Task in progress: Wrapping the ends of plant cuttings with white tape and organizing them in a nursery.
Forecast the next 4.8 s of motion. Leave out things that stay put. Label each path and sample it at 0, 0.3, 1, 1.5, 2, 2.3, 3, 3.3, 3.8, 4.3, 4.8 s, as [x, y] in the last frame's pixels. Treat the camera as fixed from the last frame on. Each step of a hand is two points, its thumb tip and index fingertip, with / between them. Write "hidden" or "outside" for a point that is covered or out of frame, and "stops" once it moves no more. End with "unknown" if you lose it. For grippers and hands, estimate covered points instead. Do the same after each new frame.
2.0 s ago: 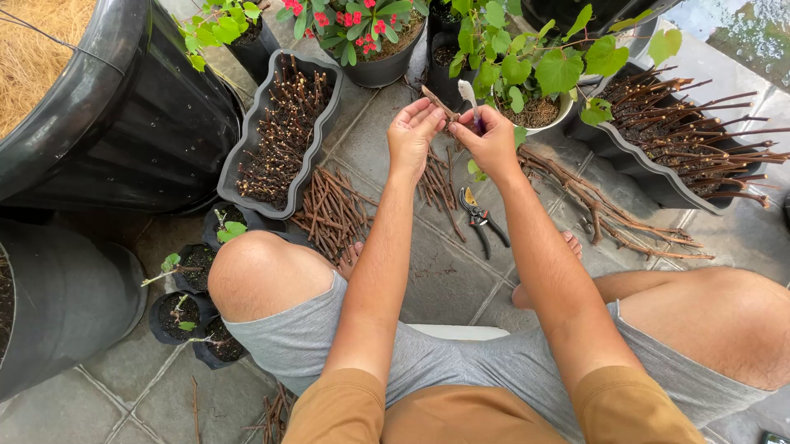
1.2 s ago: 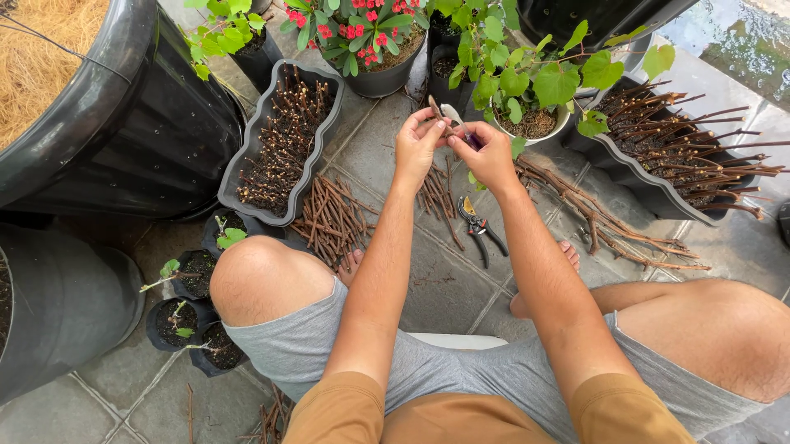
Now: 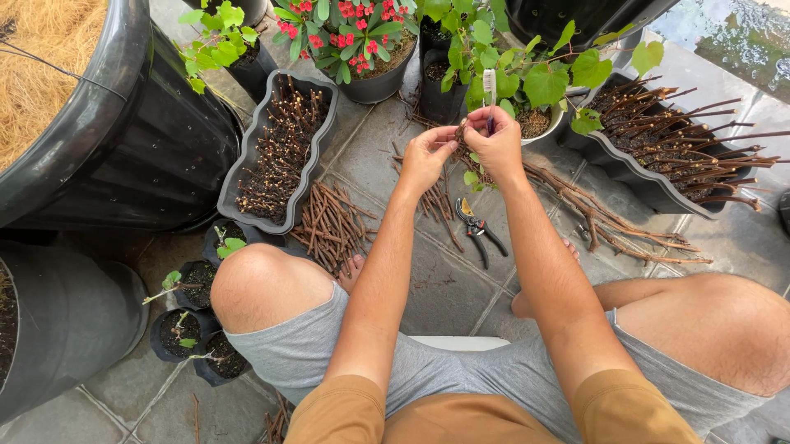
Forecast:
short brown plant cutting: [460, 131] [453, 120] [462, 125] [438, 116] [438, 124] [438, 124] [434, 129] [432, 130] [434, 119] [457, 126] [459, 125]
toothbrush with white head and purple handle: [490, 105] [488, 108] [477, 114] [462, 120] [461, 127] [463, 127] [454, 137] [453, 139] [459, 132] [481, 110] [487, 107]
left hand: [458, 143]/[460, 127] [454, 135]/[452, 116] [463, 142]/[462, 119] [445, 126]/[432, 112] [439, 130]/[432, 116] [427, 121]/[426, 109] [423, 124]/[419, 112] [422, 126]/[415, 114] [446, 125]/[438, 112] [467, 140]/[464, 124] [468, 139]/[462, 124]
right hand: [464, 128]/[468, 115] [467, 132]/[468, 121] [464, 135]/[464, 130] [445, 144]/[452, 131] [442, 142]/[440, 125] [449, 141]/[447, 124] [451, 142]/[443, 132] [450, 145]/[442, 135] [441, 143]/[446, 136] [457, 122]/[461, 120] [463, 119]/[463, 120]

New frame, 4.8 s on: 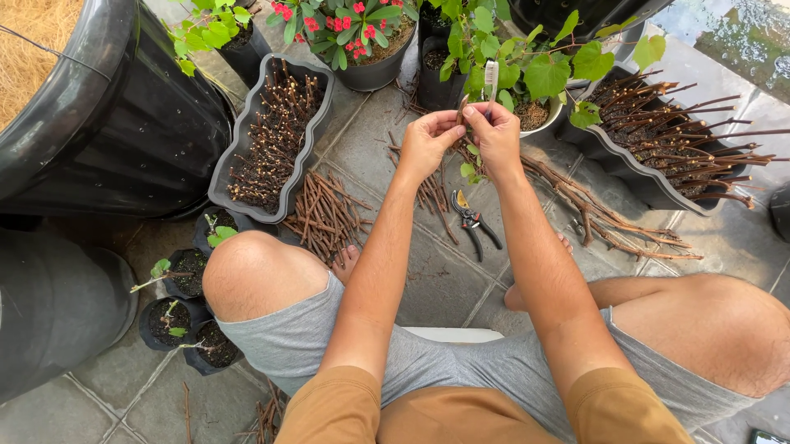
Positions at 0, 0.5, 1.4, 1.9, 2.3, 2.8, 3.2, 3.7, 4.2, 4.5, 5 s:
short brown plant cutting: [462, 113] [424, 103] [410, 95] [395, 95] [394, 91] [403, 90] [425, 93] [430, 106] [453, 124] [473, 125] [449, 143]
toothbrush with white head and purple handle: [490, 95] [461, 111] [445, 116] [433, 136] [443, 131] [459, 122] [450, 120] [451, 123] [473, 106] [495, 95] [470, 112]
left hand: [470, 128]/[465, 112] [433, 101]/[425, 99] [418, 105]/[416, 92] [397, 89]/[405, 89] [397, 89]/[402, 85] [401, 88]/[409, 81] [426, 100]/[434, 93] [424, 108]/[436, 102] [453, 118]/[460, 128] [466, 138]/[471, 122] [452, 148]/[444, 168]
right hand: [466, 107]/[465, 108] [434, 129]/[444, 119] [449, 117]/[437, 124] [429, 138]/[426, 147] [442, 134]/[437, 140] [457, 124]/[448, 128] [450, 122]/[442, 128] [449, 123]/[444, 124] [455, 111]/[452, 111] [480, 101]/[478, 115] [455, 120]/[457, 130]

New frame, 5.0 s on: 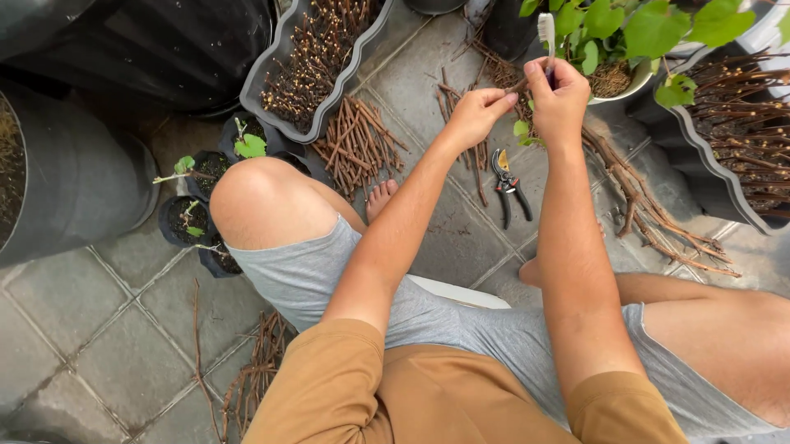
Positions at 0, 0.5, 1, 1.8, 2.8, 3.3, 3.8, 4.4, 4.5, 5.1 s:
toothbrush with white head and purple handle: [549, 55] [504, 127] [472, 191] hidden [498, 134] [502, 121] [519, 147] [523, 160] [523, 162] [526, 174]
black-handled pruning shears: [507, 184] [507, 184] [507, 184] [516, 186] [474, 119] [481, 117] [507, 150] [513, 179] stops
long brown plant cutting: hidden hidden hidden [439, 114] [456, 77] [459, 83] [447, 68] [469, 68] [468, 66] [454, 67]
left hand: [516, 96]/[500, 117] [375, 158]/[366, 165] [387, 141]/[380, 145] [441, 115]/[446, 108] [450, 91]/[456, 79] [454, 95]/[462, 82] [450, 69]/[455, 63] [460, 56]/[456, 60] [457, 55]/[452, 57] [445, 63]/[434, 60]
right hand: [530, 63]/[528, 75] [491, 142]/[493, 136] [472, 196]/[468, 188] [500, 203]/[530, 197] [470, 135]/[476, 138] [476, 124]/[482, 132] [488, 161]/[508, 172] [505, 196]/[525, 192] [509, 191]/[525, 189] [509, 189]/[517, 190]

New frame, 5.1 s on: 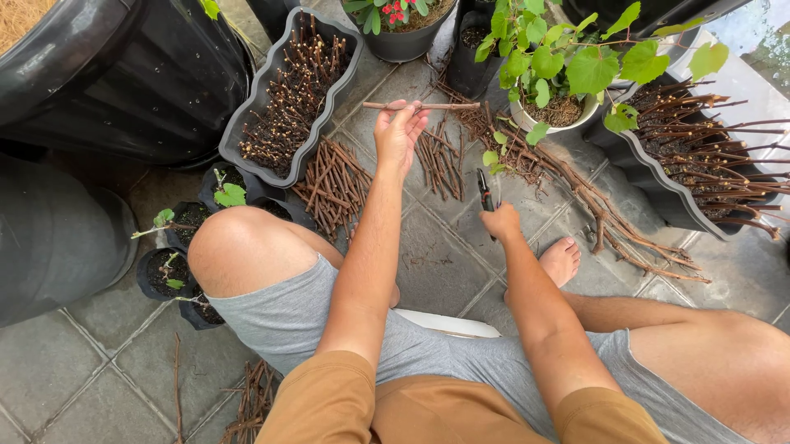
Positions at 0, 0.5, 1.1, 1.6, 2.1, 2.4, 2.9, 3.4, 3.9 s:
toothbrush with white head and purple handle: [497, 200] [462, 161] [461, 165] [465, 159] [470, 166] [473, 170] [477, 175] [519, 124] [523, 110]
black-handled pruning shears: [486, 201] [441, 146] [440, 147] [448, 146] [493, 192] [489, 202] [481, 206] stops
long brown plant cutting: [421, 106] [411, 102] [429, 104] [424, 103] [425, 100] [430, 102] [431, 107] [462, 114] [479, 102]
left hand: [412, 103]/[403, 101] [388, 103]/[394, 107] [412, 102]/[414, 103] [404, 106]/[408, 109] [398, 94]/[406, 107] [405, 93]/[414, 108] [410, 94]/[417, 112] [438, 104]/[423, 104] [459, 129]/[464, 120]
right hand: [483, 215]/[491, 216] [441, 158]/[440, 162] [439, 158]/[441, 166] [442, 157]/[445, 167] [483, 203]/[500, 210] [484, 224]/[499, 221] [468, 191]/[475, 194] [500, 108]/[499, 111] [516, 110]/[506, 111]

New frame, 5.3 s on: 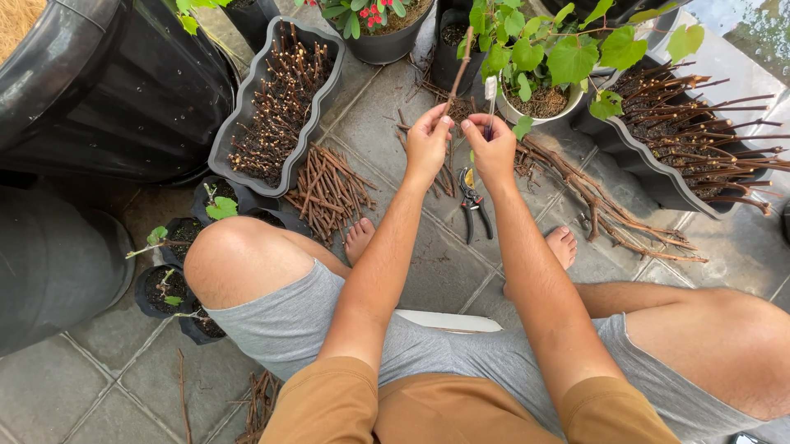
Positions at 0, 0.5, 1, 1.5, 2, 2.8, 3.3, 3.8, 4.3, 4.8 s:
toothbrush with white head and purple handle: [490, 111] [496, 104] [505, 103] [501, 119] [475, 143] [494, 94] [494, 111] [479, 97] [454, 123] [463, 98]
long brown plant cutting: [458, 79] [482, 92] [477, 87] [439, 82] [423, 84] [436, 71] [430, 68] [433, 66] [434, 74] [443, 69]
left hand: [448, 117]/[448, 104] [467, 126]/[469, 111] [459, 124]/[461, 111] [437, 114]/[438, 103] [424, 112]/[424, 101] [438, 104]/[438, 91] [431, 103]/[431, 88] [431, 101]/[434, 86] [410, 93]/[435, 94] [408, 90]/[440, 94]
right hand: [463, 122]/[467, 118] [472, 115]/[473, 113] [475, 114]/[476, 115] [485, 140]/[484, 124] [464, 156]/[466, 143] [492, 109]/[496, 104] [492, 120]/[502, 118] [477, 106]/[475, 97] [457, 124]/[454, 118] [468, 101]/[461, 98]

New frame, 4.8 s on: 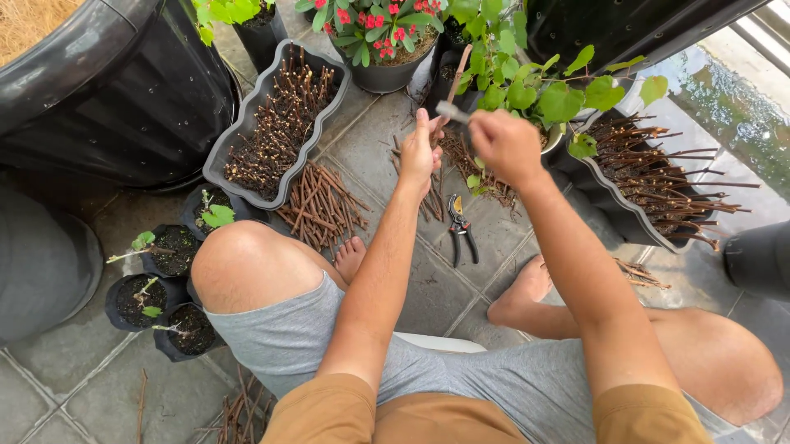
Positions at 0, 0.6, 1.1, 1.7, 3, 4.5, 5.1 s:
toothbrush with white head and purple handle: [470, 121] [507, 88] [532, 83] [533, 80] [476, 132] [563, 80] [499, 111]
long brown plant cutting: [452, 94] [474, 97] [483, 106] [480, 111] [454, 101] [497, 128] [472, 126]
left hand: [419, 110]/[446, 117] [453, 118]/[464, 121] [461, 133]/[464, 128] [463, 137]/[475, 149] [444, 122]/[459, 124] [468, 162]/[459, 155] [474, 148]/[476, 137]
right hand: [475, 124]/[468, 121] [507, 92]/[503, 87] [488, 95]/[496, 91] [502, 90]/[501, 94] [473, 130]/[469, 133] [526, 98]/[525, 90] [469, 125]/[472, 128]

